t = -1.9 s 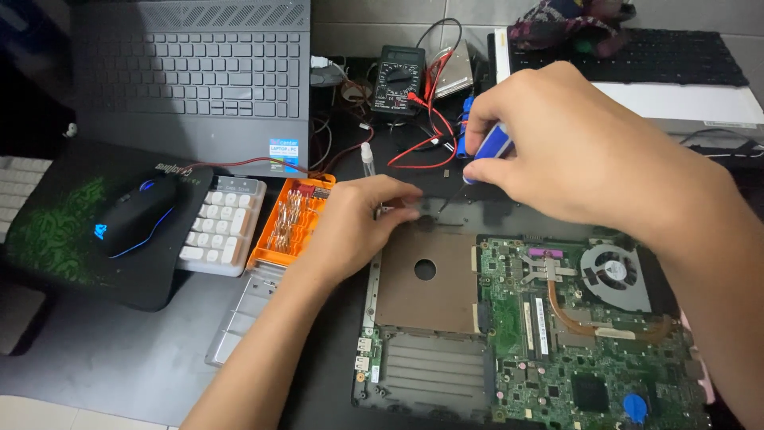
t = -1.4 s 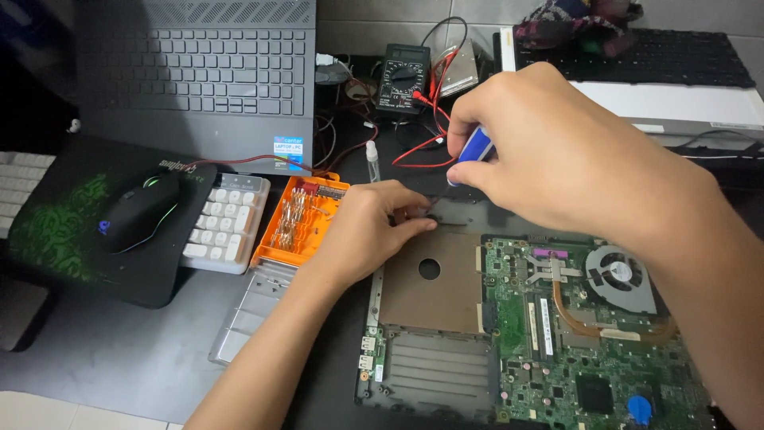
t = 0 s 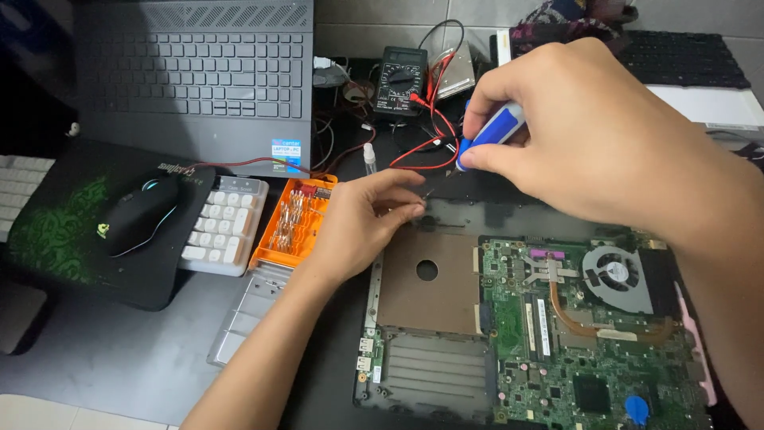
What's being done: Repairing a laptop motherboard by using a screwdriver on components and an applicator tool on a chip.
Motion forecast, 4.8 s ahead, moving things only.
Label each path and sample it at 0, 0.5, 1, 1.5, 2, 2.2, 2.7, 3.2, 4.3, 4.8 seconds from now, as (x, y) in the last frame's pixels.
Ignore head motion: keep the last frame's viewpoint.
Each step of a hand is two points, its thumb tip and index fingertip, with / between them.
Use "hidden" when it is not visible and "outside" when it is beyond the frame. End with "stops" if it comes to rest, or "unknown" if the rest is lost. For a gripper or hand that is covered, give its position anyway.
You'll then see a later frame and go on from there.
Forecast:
blue and grey screwdriver: (480, 143) (478, 146) (466, 147) (440, 132) (401, 135) (396, 137) (390, 142) (384, 148) (371, 152) (369, 154)
left hand: (420, 209)/(423, 185) (421, 208)/(425, 188) (419, 208)/(429, 200) (408, 200)/(415, 183) (400, 193)/(401, 183) (396, 194)/(397, 184) (396, 195)/(396, 187) (393, 197)/(397, 188) (390, 191)/(399, 189) (389, 186)/(351, 208)
right hand: (463, 159)/(477, 146) (457, 165)/(471, 154) (453, 168)/(460, 154) (427, 154)/(432, 141) (391, 157)/(397, 147) (390, 159)/(398, 146) (390, 164)/(394, 153) (390, 169)/(391, 155) (361, 174)/(359, 139) (359, 177)/(346, 139)

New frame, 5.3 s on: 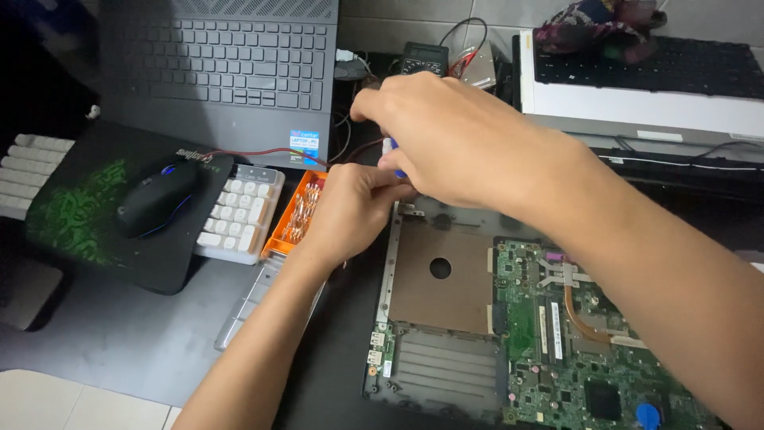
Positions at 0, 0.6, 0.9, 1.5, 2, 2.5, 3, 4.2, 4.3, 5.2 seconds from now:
blue and grey screwdriver: (396, 149) (395, 172) (387, 148) hidden hidden hidden hidden (471, 137) (507, 141) (533, 151)
left hand: (410, 190)/(398, 208) (406, 190)/(404, 201) (405, 189)/(412, 194) (402, 186)/(398, 202) (402, 187)/(391, 204) (384, 195)/(361, 211) (394, 189)/(374, 209) (414, 194)/(411, 181) (416, 193)/(412, 184) (419, 198)/(419, 188)
right hand: (397, 155)/(368, 117) (401, 161)/(388, 145) (376, 166)/(363, 126) (411, 165)/(407, 165) (405, 163)/(421, 164) (435, 166)/(406, 159) (428, 164)/(404, 160) (443, 154)/(462, 153) (478, 158)/(500, 159) (506, 168)/(530, 170)

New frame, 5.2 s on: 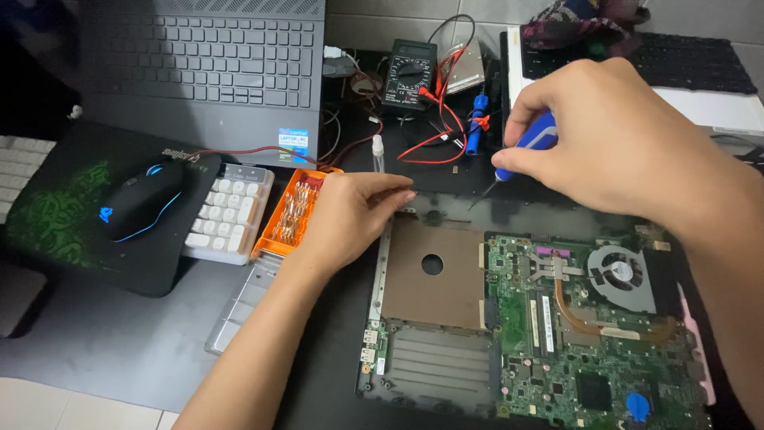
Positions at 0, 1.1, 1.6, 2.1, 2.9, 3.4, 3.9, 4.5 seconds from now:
blue and grey screwdriver: (523, 146) (462, 134) (465, 132) (451, 133) (407, 130) (396, 137) (395, 139) (394, 143)
left hand: (411, 194)/(410, 185) (422, 208)/(420, 202) (420, 207)/(420, 201) (416, 204)/(421, 202) (409, 190)/(405, 184) (407, 193)/(405, 189) stops
right hand: (497, 162)/(520, 165) (432, 156)/(457, 152) (436, 157)/(461, 153) (426, 157)/(443, 153) (386, 151)/(406, 146) (379, 159)/(396, 152) stops

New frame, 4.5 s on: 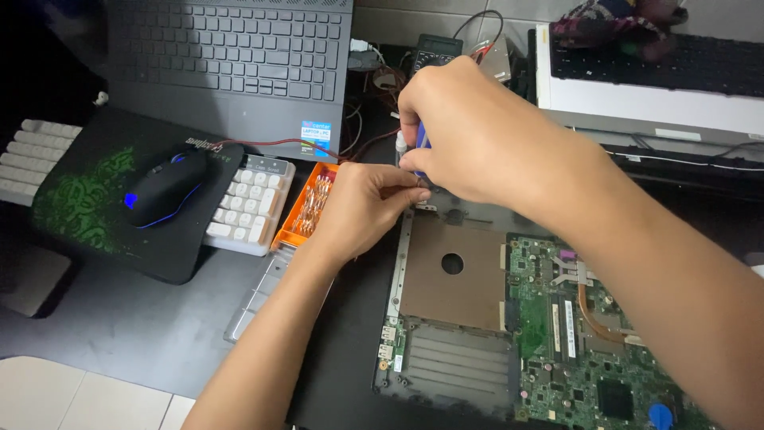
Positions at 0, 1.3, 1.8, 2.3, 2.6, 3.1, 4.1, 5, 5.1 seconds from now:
blue and grey screwdriver: (423, 140) (408, 140) (413, 146) (416, 152) (412, 161) (408, 173) hidden hidden hidden
left hand: (428, 193)/(427, 191) (420, 184)/(396, 209) (419, 181)/(423, 203) (424, 184)/(425, 205) (421, 187)/(409, 206) (418, 184)/(387, 208) (421, 185)/(399, 208) (406, 191)/(381, 209) (403, 193)/(383, 209)
right hand: (405, 157)/(419, 152) (369, 146)/(417, 129) (408, 142)/(398, 119) (406, 145)/(395, 117) (363, 153)/(422, 160) (404, 158)/(415, 157) (412, 161)/(444, 157) (419, 157)/(427, 152) (412, 154)/(430, 155)

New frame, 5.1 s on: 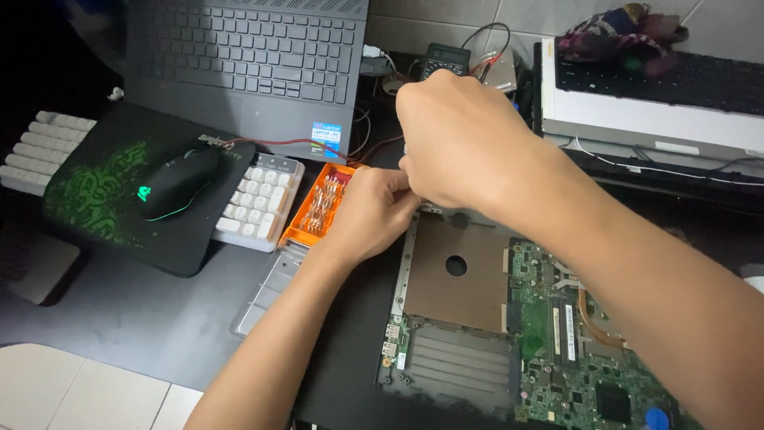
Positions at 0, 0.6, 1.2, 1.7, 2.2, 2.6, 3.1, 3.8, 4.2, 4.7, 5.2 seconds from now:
blue and grey screwdriver: hidden hidden hidden (449, 154) (665, 186) (721, 234) (686, 224) (681, 218) stops
pink applicator tool: hidden hidden hidden hidden (752, 384) (752, 384) (752, 384) (752, 384) (743, 368) outside (696, 275)
left hand: (413, 194)/(393, 209) (415, 188)/(389, 205) (423, 184)/(395, 208) (434, 192)/(437, 185) (457, 186)/(458, 182) (499, 217)/(498, 216) (541, 296)/(546, 282) (525, 325)/(530, 285) (526, 322)/(529, 284) (523, 317)/(527, 283) (526, 312)/(531, 281)
right hand: (425, 156)/(442, 157) (440, 166)/(435, 152) (448, 168)/(445, 157) (436, 166)/(470, 170) (672, 187)/(647, 174) (737, 246)/(722, 233) (700, 233)/(701, 219) (754, 274)/(749, 230) (749, 386)/(737, 339) outside (678, 280)/(661, 259)

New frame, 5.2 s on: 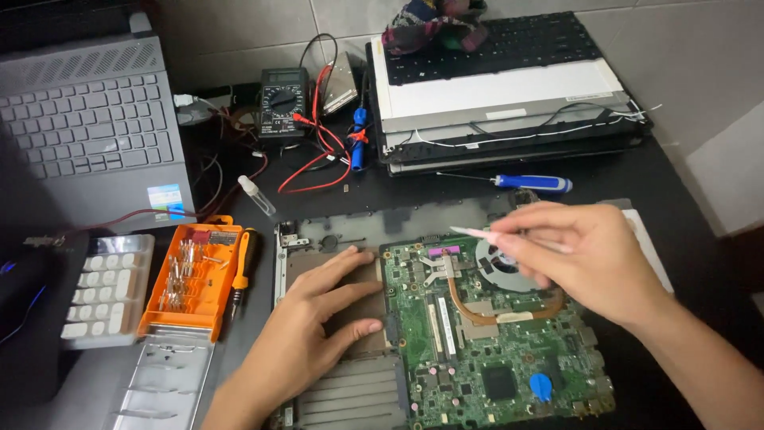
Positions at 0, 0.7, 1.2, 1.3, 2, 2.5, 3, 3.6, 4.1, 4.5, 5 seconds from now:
pink applicator tool: (513, 240) (507, 248) (508, 256) (503, 257) (508, 256) (508, 256) (512, 268) (512, 269) (514, 271) (517, 276) (596, 211)
right hand: (500, 249)/(487, 232) (491, 248)/(483, 247) (492, 260)/(484, 261) (493, 261)/(484, 258) (494, 258)/(480, 259) (493, 262)/(481, 264) (495, 275)/(486, 279) (496, 276)/(487, 280) (496, 277)/(488, 282) (496, 287)/(492, 291) (579, 210)/(566, 173)

